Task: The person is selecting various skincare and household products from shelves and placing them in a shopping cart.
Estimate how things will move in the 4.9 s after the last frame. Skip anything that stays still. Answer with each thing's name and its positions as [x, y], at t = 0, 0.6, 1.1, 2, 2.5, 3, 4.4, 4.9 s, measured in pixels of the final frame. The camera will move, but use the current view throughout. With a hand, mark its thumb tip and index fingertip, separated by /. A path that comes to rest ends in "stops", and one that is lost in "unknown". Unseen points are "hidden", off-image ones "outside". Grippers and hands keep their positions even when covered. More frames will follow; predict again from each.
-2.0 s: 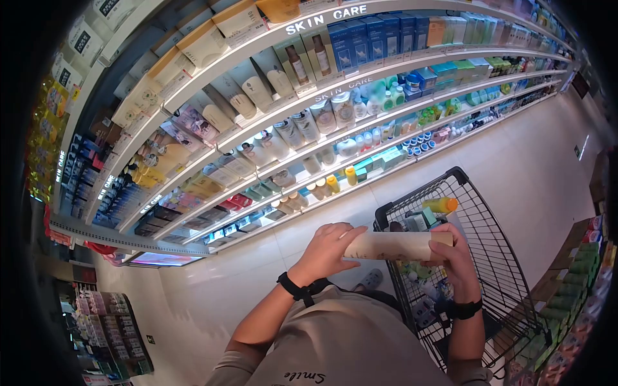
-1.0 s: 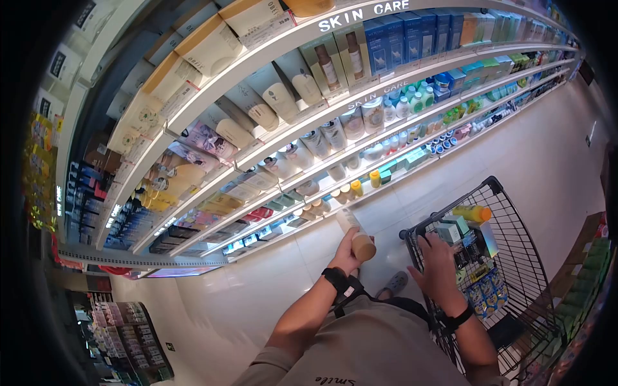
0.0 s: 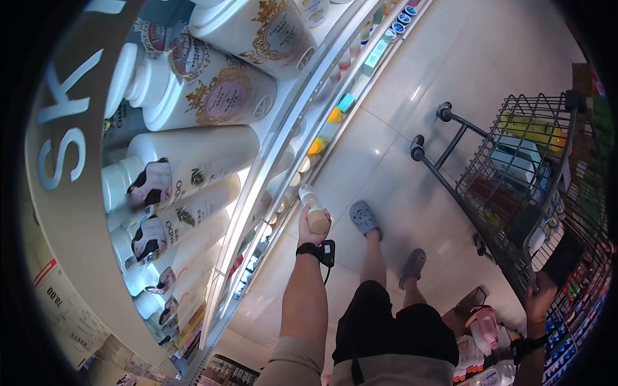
cream bottle with tan cap: [314, 209] [315, 187] [306, 186] [299, 176] hidden hidden hidden hidden
black wire shopping cart: [529, 193] [528, 190] [530, 198] [528, 194] [586, 215] hidden [569, 217] [563, 221]
left hand: [310, 202]/[322, 207] [305, 184]/[319, 184] [295, 179]/[310, 176] [319, 203]/[324, 202] [368, 310]/[370, 301] [411, 333]/[415, 322] [434, 325]/[433, 313] [433, 330]/[431, 317]
right hand: [533, 280]/[535, 278] [541, 265]/[546, 272] [541, 284]/[551, 276] [543, 273]/[545, 270] [553, 262]/[555, 261] [581, 278]/[573, 272] [566, 244]/[562, 248] [557, 248]/[553, 252]

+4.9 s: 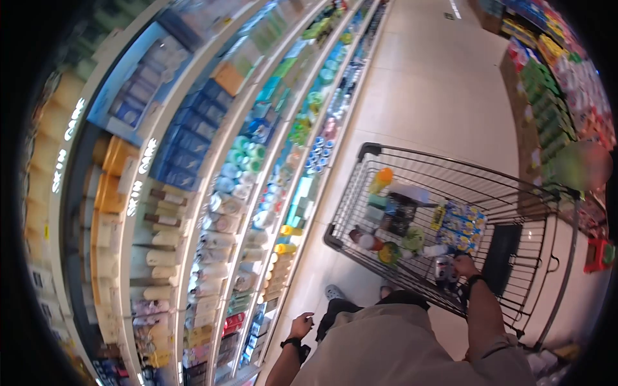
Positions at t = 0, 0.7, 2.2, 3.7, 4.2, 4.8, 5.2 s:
black wire shopping cart: [446, 234] [419, 234] [429, 236] [421, 230] [433, 235] stops
left hand: [304, 320]/[306, 315] [302, 344]/[304, 338] [289, 340]/[294, 331] [293, 347]/[294, 336] [290, 337]/[293, 328] [286, 328]/[293, 320] [288, 328]/[294, 320]
right hand: [443, 255]/[444, 261] [443, 269]/[442, 272] [428, 261]/[430, 264] [428, 278]/[429, 276] [427, 265]/[426, 267] [429, 263]/[429, 265] [438, 264]/[436, 263]

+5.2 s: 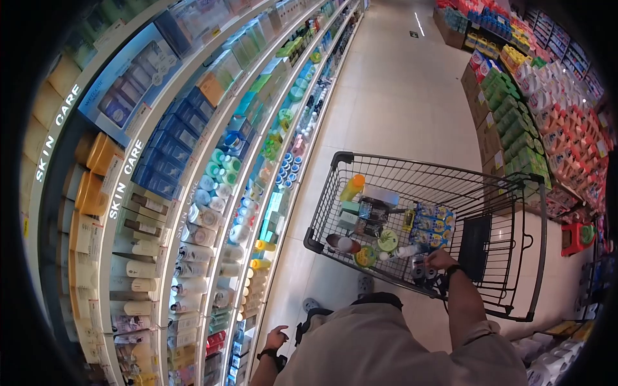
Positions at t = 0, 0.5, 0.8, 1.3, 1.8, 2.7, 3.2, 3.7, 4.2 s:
black wire shopping cart: [423, 232] [414, 240] [401, 251] [401, 250] [416, 233] [447, 213] [425, 215] [410, 205] [410, 200]
left hand: [281, 333]/[287, 325] [286, 349]/[290, 340] [294, 367]/[296, 357] [295, 370]/[295, 363] [284, 340]/[282, 341] [437, 286]/[425, 285] [399, 265]/[424, 297] [216, 196]/[242, 229] [188, 198]/[207, 225]
right hand: [429, 262]/[426, 261] [430, 275]/[428, 274] [427, 277]/[425, 276] [393, 267]/[393, 264] [405, 258]/[406, 258] [436, 282]/[440, 281] [430, 278]/[429, 276] [419, 267]/[417, 263] [417, 260]/[416, 257]

